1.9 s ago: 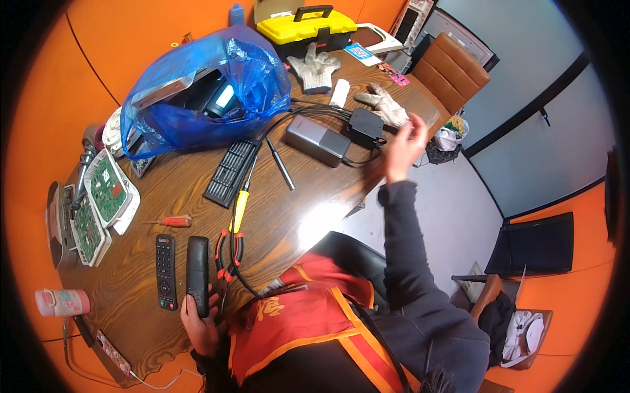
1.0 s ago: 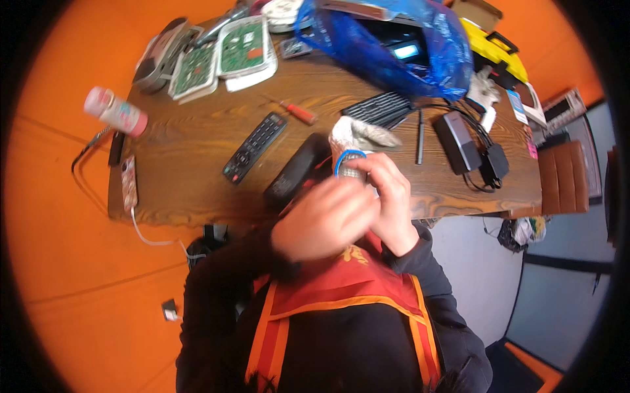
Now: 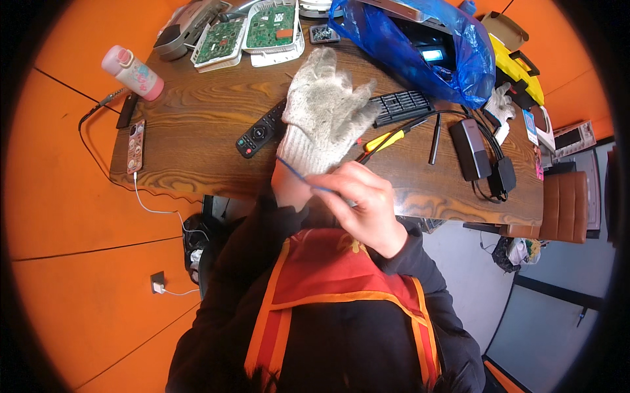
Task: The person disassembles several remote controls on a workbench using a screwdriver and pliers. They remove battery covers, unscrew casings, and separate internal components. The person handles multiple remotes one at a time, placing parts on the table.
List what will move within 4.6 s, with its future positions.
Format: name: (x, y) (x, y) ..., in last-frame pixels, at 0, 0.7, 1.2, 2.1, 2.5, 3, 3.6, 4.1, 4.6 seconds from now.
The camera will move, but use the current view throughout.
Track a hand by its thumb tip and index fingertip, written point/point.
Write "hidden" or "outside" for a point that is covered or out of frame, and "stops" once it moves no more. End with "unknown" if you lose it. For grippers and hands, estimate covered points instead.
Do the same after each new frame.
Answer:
black remote control: hidden hidden hidden (335, 130) (318, 126) (379, 149) (328, 129) (328, 147) (320, 158)
white knit work glove: (323, 110) (326, 119) (314, 115) (309, 138) (285, 135) (309, 183) (320, 185) (315, 191) (321, 200)
left hand: (331, 159)/(330, 135) (329, 153)/(337, 123) (338, 125)/(337, 93) (336, 138)/(326, 115) (322, 91)/(323, 88) (363, 168)/(377, 161) (344, 142)/(345, 115) (350, 175)/(361, 146) (353, 177)/(353, 156)
right hand: (321, 190)/(313, 181) (315, 187)/(329, 173) (304, 193)/(305, 180) (305, 195)/(308, 189) (337, 167)/(355, 140) (398, 126)/(399, 114) (352, 165)/(367, 143) (335, 182)/(333, 175) (336, 185)/(332, 173)

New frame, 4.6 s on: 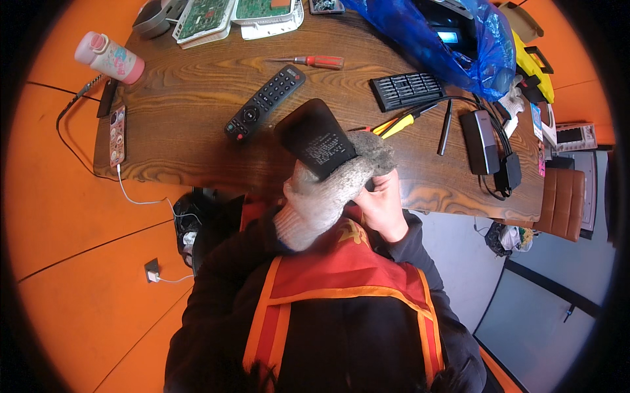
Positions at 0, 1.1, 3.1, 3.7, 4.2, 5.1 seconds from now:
black remote control: (323, 147) (341, 171) (368, 183) (364, 172) (364, 169) (364, 155)
white knit work glove: (323, 194) (306, 168) (312, 207) (309, 203) (306, 206) (324, 210)
left hand: (358, 170)/(359, 145) (330, 141)/(330, 107) (365, 199)/(368, 162) (365, 190)/(363, 155) (363, 190)/(360, 158) (380, 186)/(377, 170)
right hand: (340, 179)/(336, 165) (343, 190)/(345, 180) (373, 195)/(411, 158) (374, 181)/(406, 148) (376, 173)/(399, 136) (367, 150)/(359, 140)

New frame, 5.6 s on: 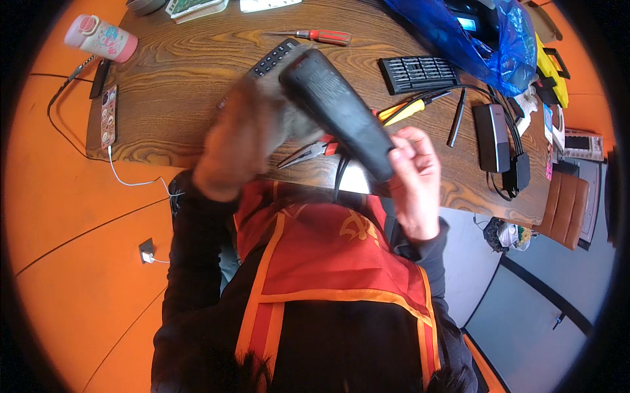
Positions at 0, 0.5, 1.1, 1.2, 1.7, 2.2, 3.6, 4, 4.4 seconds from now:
black remote control: (339, 110) (331, 130) (336, 142) (336, 142) (349, 123) (355, 119) (275, 117) (252, 93) (244, 93)
white knit work glove: (246, 133) (296, 142) (298, 151) (298, 150) (307, 148) (328, 193) (257, 152) (236, 122) (232, 121)
left hand: (264, 80)/(330, 73) (315, 82)/(343, 65) (345, 101)/(361, 82) (342, 93)/(363, 85) (358, 105)/(363, 83) (386, 169)/(373, 135) (260, 84)/(299, 83) (239, 63)/(266, 61) (229, 68)/(258, 60)
right hand: (385, 157)/(395, 134) (339, 207)/(351, 149) (342, 207)/(356, 156) (338, 209)/(352, 157) (372, 151)/(341, 161) (352, 177)/(352, 163) (433, 130)/(445, 132) (432, 129)/(438, 123) (345, 52)/(344, 32)

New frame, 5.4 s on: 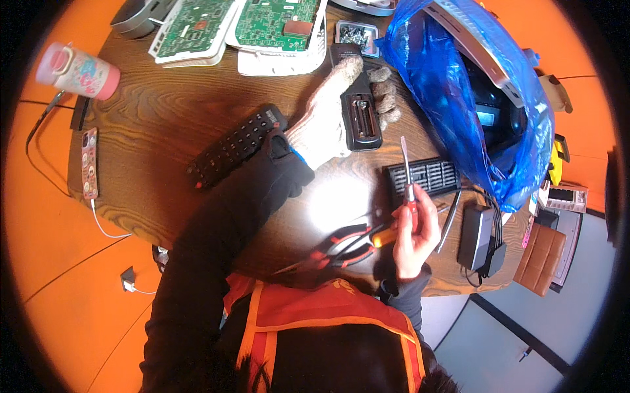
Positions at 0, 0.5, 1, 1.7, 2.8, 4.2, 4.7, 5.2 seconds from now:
black remote control: (357, 100) (371, 95) (364, 92) (365, 92) (368, 96) (386, 103) (385, 97) (378, 108)
red-handled screwdriver: (411, 192) (405, 183) (397, 189) (399, 188) (395, 180) (411, 197) (426, 199) (405, 202)
white knit work glove: (325, 118) (334, 111) (324, 108) (324, 108) (329, 112) (337, 118) (340, 110) (339, 113)
left hand: (353, 58)/(387, 75) (365, 54)/(383, 72) (356, 43)/(383, 60) (358, 44)/(384, 62) (361, 51)/(386, 66) (371, 63)/(388, 70) (373, 60)/(391, 74) (379, 64)/(391, 79)
right hand: (402, 209)/(413, 186) (400, 209)/(413, 184) (394, 214)/(406, 188) (397, 213)/(408, 187) (392, 210)/(400, 182) (409, 223)/(416, 196) (424, 226)/(429, 203) (406, 227)/(407, 203)

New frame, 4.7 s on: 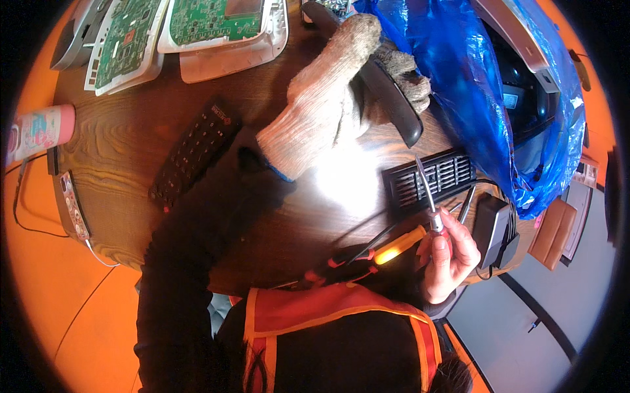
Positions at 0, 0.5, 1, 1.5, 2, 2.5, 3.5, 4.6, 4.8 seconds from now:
black remote control: (379, 84) (371, 97) (353, 77) (357, 79) (360, 77) (358, 74) (366, 83) (387, 75) (387, 73)
red-handled screwdriver: (434, 216) (408, 221) (374, 194) (366, 194) (369, 201) (382, 192) (379, 154) (466, 160) (445, 142)
white knit work glove: (317, 108) (318, 109) (319, 99) (323, 99) (326, 101) (326, 102) (333, 116) (346, 121) (350, 121)
left hand: (357, 32)/(385, 48) (367, 37)/(387, 54) (356, 26)/(368, 48) (356, 26)/(363, 45) (365, 35)/(366, 45) (365, 34)/(362, 44) (374, 50)/(373, 48) (410, 84)/(405, 66) (413, 91)/(402, 71)
right hand: (431, 239)/(438, 210) (411, 239)/(412, 212) (370, 213)/(378, 182) (359, 210)/(373, 182) (378, 214)/(357, 194) (377, 207)/(391, 184) (381, 165)/(366, 159) (418, 175)/(444, 160) (389, 150)/(425, 140)

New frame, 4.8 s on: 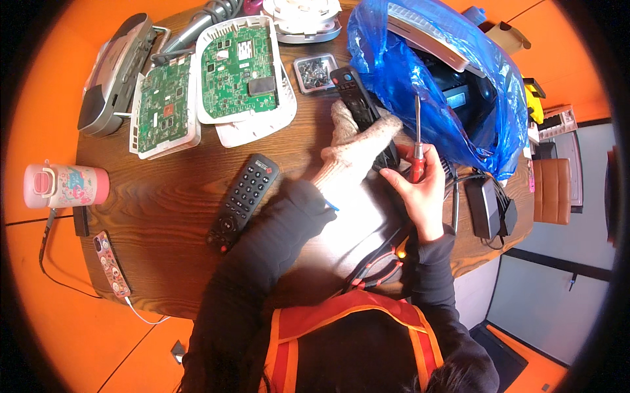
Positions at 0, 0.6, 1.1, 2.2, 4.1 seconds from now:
black remote control: (365, 116) (397, 123) (373, 139) (379, 133) (377, 112)
red-handled screwdriver: (418, 149) (448, 155) (421, 160) (425, 162) (425, 132)
white knit work glove: (349, 157) (354, 169) (335, 156) (345, 163) (357, 163)
left hand: (386, 123)/(374, 111) (412, 136)/(407, 109) (353, 95)/(384, 100) (377, 117)/(387, 112) (394, 148)/(357, 99)
right hand: (382, 169)/(404, 154) (416, 162)/(431, 156) (396, 177)/(409, 167) (398, 176)/(411, 168) (409, 123)/(404, 129)

